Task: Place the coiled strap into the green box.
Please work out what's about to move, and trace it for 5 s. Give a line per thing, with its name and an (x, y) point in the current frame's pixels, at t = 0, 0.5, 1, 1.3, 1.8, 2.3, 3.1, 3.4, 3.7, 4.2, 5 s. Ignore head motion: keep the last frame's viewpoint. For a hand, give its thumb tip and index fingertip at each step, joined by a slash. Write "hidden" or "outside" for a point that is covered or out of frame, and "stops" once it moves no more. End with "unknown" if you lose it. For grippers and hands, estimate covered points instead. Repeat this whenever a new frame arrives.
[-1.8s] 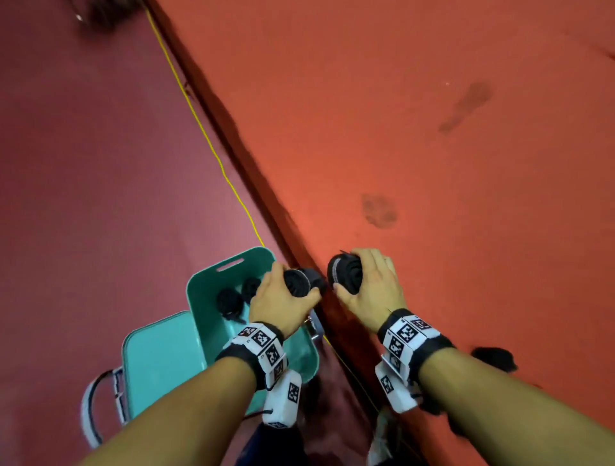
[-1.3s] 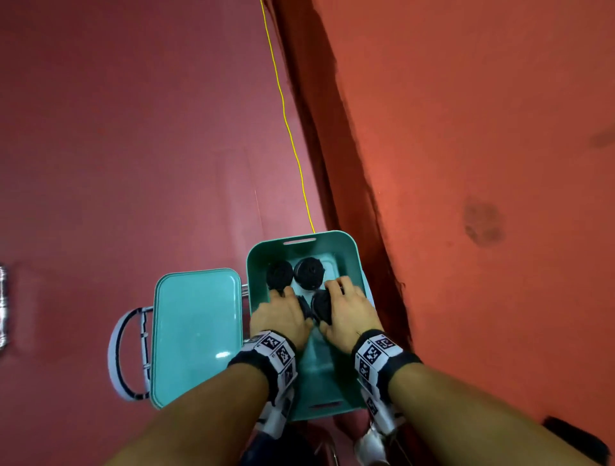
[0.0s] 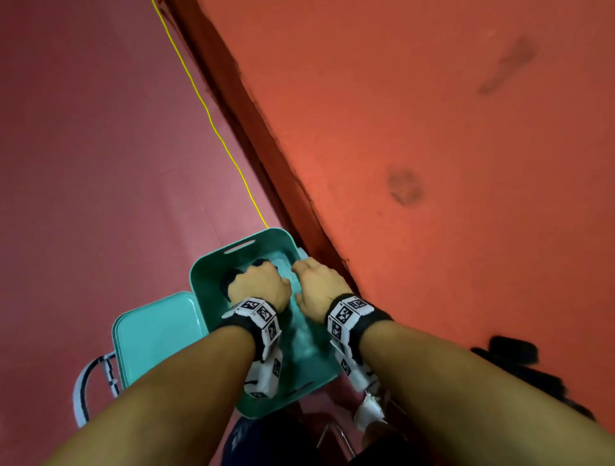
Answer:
small black coiled strap: hidden hidden (543, 389) (543, 389) (546, 397) (542, 398) (555, 358) (531, 318) (439, 271) (265, 285) hidden
striped black coiled strap: hidden (582, 425) (582, 425) (571, 420) (595, 446) outside outside outside (536, 308) (318, 291) (291, 321)
left hand: (284, 279)/(271, 275) (482, 326)/(465, 313) (563, 445)/(550, 424) (552, 423)/(540, 403) (563, 420)/(574, 394) (559, 415)/(559, 399) (575, 383)/(587, 364) (552, 344)/(564, 319) (457, 299)/(465, 263) (276, 310)/(261, 274) (267, 336)/(264, 322)
right hand: (299, 291)/(296, 268) (542, 359)/(545, 337) (605, 459)/outside (558, 431)/(574, 398) (585, 458)/(598, 430) outside outside (606, 384)/outside (513, 326)/(528, 273) (319, 311)/(320, 257) (284, 339)/(276, 321)

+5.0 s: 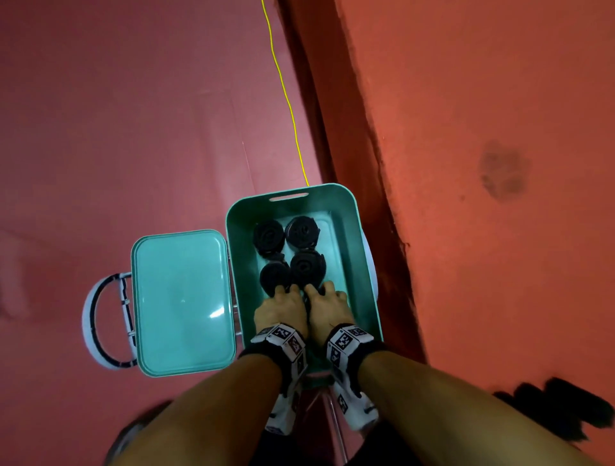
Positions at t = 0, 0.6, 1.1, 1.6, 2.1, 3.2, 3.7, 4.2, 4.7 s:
striped black coiled strap: (331, 301) (305, 306) hidden hidden hidden (351, 344) stops
small black coiled strap: (554, 416) (554, 416) (554, 416) (554, 416) (554, 416) (575, 430) (551, 349) (355, 251) (334, 225)
small black coiled strap: (535, 438) (535, 438) (535, 438) (535, 438) (535, 438) (593, 459) (584, 361) (399, 265) (341, 250)
left hand: (295, 306)/(294, 289) (293, 322)/(280, 302) (335, 285)/(317, 270) (576, 384)/(558, 353) outside/(569, 435) outside (605, 404)/(597, 365) (370, 275)/(354, 240) (331, 236)/(333, 213)
right hand: (312, 314)/(306, 291) (305, 327)/(313, 293) (347, 304)/(354, 273) outside outside outside outside (421, 306)/(423, 268) (345, 278)/(342, 247)

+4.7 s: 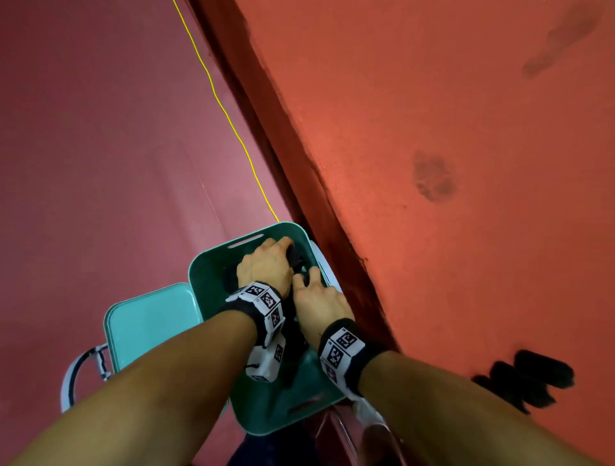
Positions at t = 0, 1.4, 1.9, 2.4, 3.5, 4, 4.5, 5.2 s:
small black coiled strap: hidden hidden hidden hidden (375, 282) (302, 302) (312, 300) (313, 298)
small black coiled strap: (544, 369) (544, 369) (544, 369) (548, 378) (434, 299) (370, 311) (333, 318) hidden
left hand: (291, 269)/(289, 246) (348, 254)/(341, 260) (556, 383)/(541, 365) (543, 397)/(530, 369) (397, 314)/(381, 272) (301, 319)/(307, 288) (310, 303)/(316, 289) (303, 306)/(319, 285)
right hand: (310, 306)/(303, 278) (359, 302)/(355, 291) (581, 388)/(573, 358) (566, 401)/(544, 368) (438, 320)/(444, 285) (341, 346)/(329, 321) (317, 374)/(321, 353) (320, 344)/(316, 326)

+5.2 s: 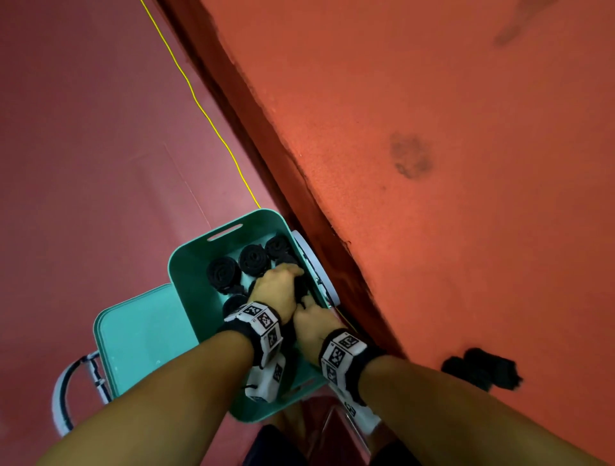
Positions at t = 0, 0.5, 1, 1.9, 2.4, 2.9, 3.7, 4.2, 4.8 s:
small black coiled strap: (465, 373) (472, 372) (480, 372) (469, 339) (308, 283) hidden hidden hidden hidden
small black coiled strap: (494, 368) (497, 371) (500, 374) (491, 340) (345, 287) (301, 318) hidden hidden hidden
left hand: (288, 293)/(303, 271) (396, 278)/(396, 261) (517, 408)/(499, 365) (495, 366)/(491, 337) (329, 312)/(322, 279) (288, 359)/(291, 337) (282, 360)/(280, 347) (282, 342)/(282, 329) (132, 352)/(136, 342)
right hand: (306, 327)/(303, 311) (437, 311)/(428, 286) (542, 403)/(522, 357) (518, 370)/(513, 338) (351, 321)/(353, 279) (303, 341)/(296, 320) (301, 360)/(303, 347) (285, 344)/(292, 331) (147, 360)/(153, 343)

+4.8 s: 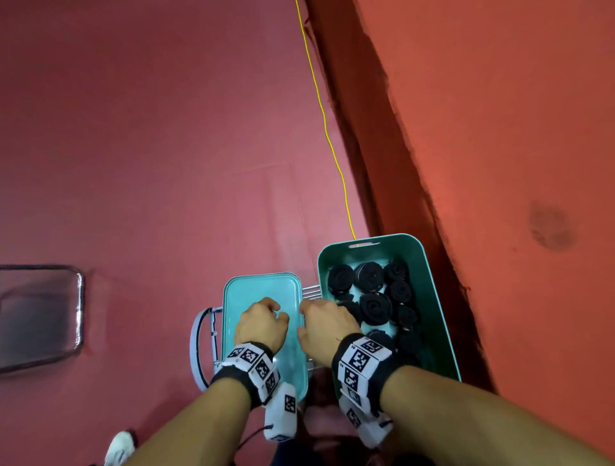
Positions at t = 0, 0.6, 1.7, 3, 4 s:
green box lid: (264, 331) (258, 332) (261, 262) (384, 320) (381, 323)
left hand: (279, 314)/(279, 308) (237, 324)/(228, 322) (265, 258)/(260, 260) (331, 311)/(327, 304) (327, 311)/(321, 307)
right hand: (302, 323)/(304, 312) (261, 339)/(268, 337) (260, 276)/(266, 261) (449, 308)/(440, 285) (436, 311)/(427, 287)

